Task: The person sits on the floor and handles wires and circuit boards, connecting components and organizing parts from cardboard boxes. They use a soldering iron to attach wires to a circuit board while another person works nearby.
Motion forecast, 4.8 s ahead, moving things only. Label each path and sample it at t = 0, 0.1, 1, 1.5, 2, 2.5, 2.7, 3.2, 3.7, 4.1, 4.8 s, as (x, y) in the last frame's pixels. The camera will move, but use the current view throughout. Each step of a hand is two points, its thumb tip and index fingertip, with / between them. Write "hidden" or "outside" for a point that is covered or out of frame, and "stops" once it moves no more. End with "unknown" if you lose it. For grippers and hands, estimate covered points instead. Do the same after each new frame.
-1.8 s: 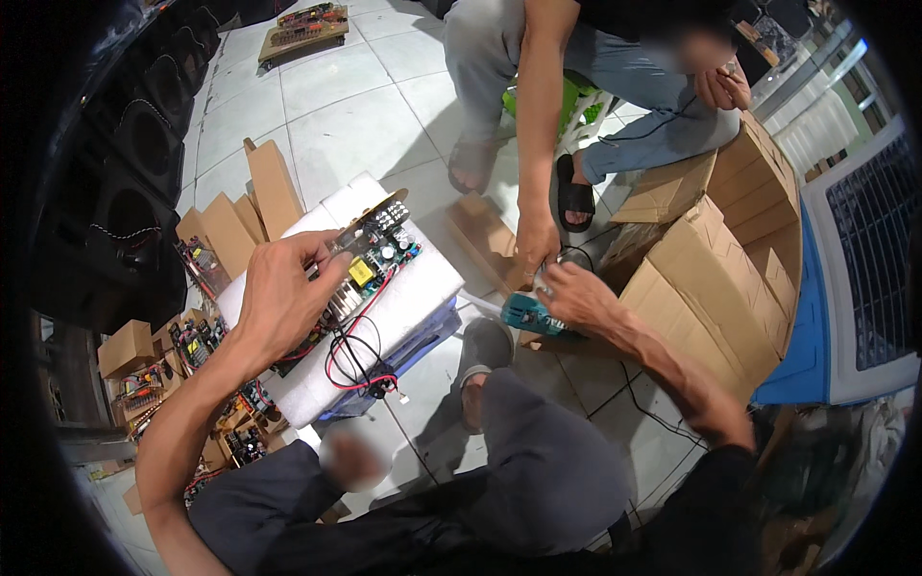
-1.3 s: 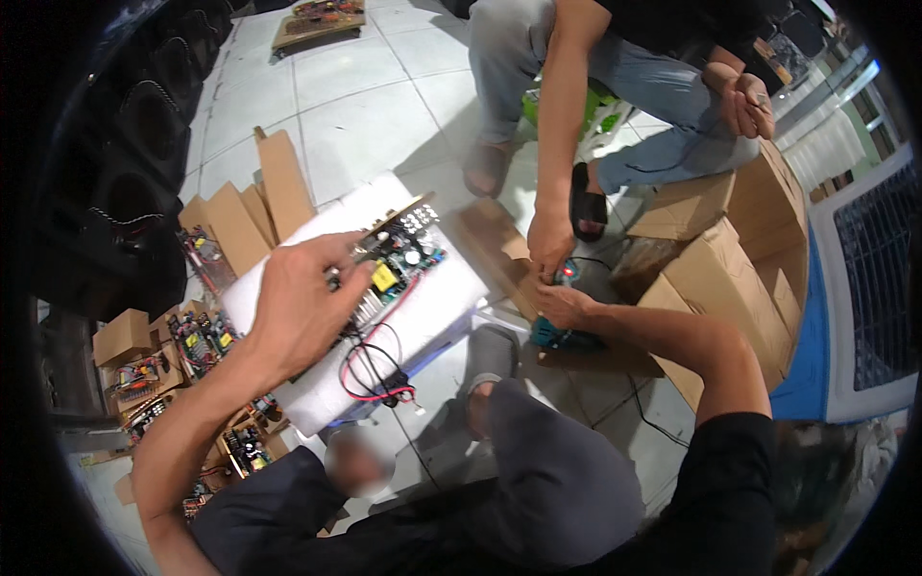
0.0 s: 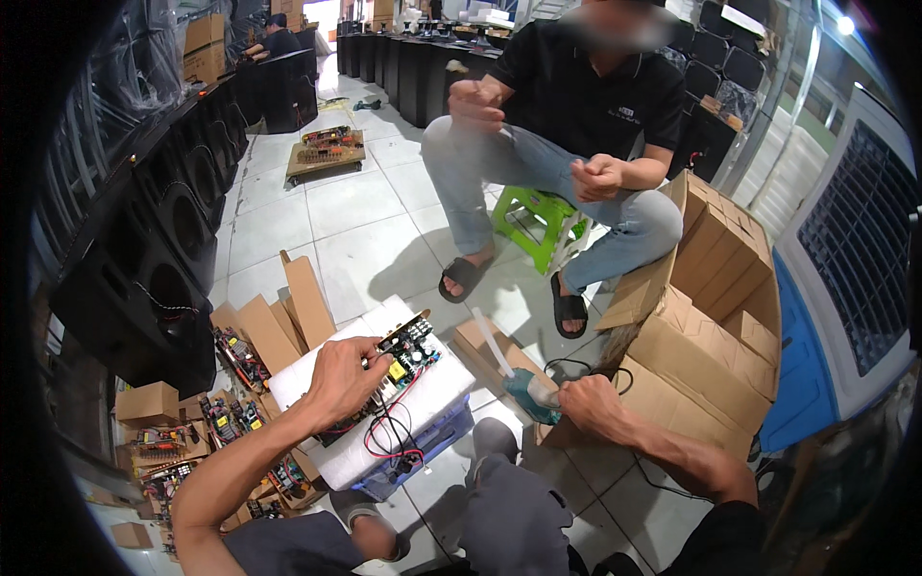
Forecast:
teal hot glue gun: (534, 396) (522, 387) (627, 365) (587, 402) (537, 390) (513, 375) stops
amplifier circuit board with knob panel: (377, 379) (367, 380) (370, 380) (355, 380) (355, 378) (355, 381) (354, 380) (351, 375) (353, 377) (354, 378) (356, 385)
left hand: (377, 362)/(357, 374) (374, 362)/(356, 373) (380, 363)/(360, 375) (384, 377)/(368, 385) (402, 389)/(383, 388) (407, 398)/(390, 394) (400, 396)/(386, 388) (381, 385)/(369, 376) (380, 388)/(374, 377) (384, 396)/(378, 382) (392, 412)/(380, 401)
right hand: (561, 404)/(565, 398) (560, 401)/(567, 393) (597, 423)/(614, 409) (551, 443)/(551, 417) (518, 442)/(518, 440) (507, 419)/(497, 412) (506, 418)/(495, 409) (503, 423)/(491, 415) (496, 421)/(487, 416) (497, 418)/(490, 417) (502, 420)/(490, 409)

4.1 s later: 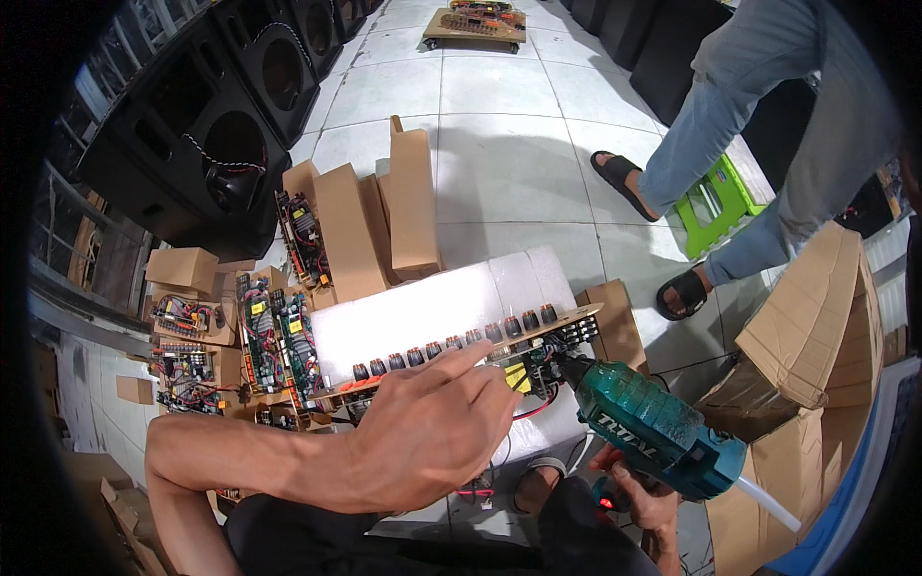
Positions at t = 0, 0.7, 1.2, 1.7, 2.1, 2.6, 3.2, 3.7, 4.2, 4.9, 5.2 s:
left hand: (498, 416)/(497, 393) (496, 434)/(487, 414) (498, 432)/(486, 409) (492, 450)/(492, 419) (491, 445)/(499, 417) (496, 450)/(494, 420) (503, 433)/(495, 409) (482, 383)/(479, 365) (493, 379)/(474, 369) (481, 383)/(479, 367) (482, 383)/(480, 367)
right hand: (611, 468)/(602, 459) (613, 469)/(608, 449) (623, 475)/(617, 451) (630, 471)/(624, 445) (637, 470)/(633, 447) (635, 467)/(633, 443) (651, 461)/(644, 446) (616, 473)/(609, 462) stops

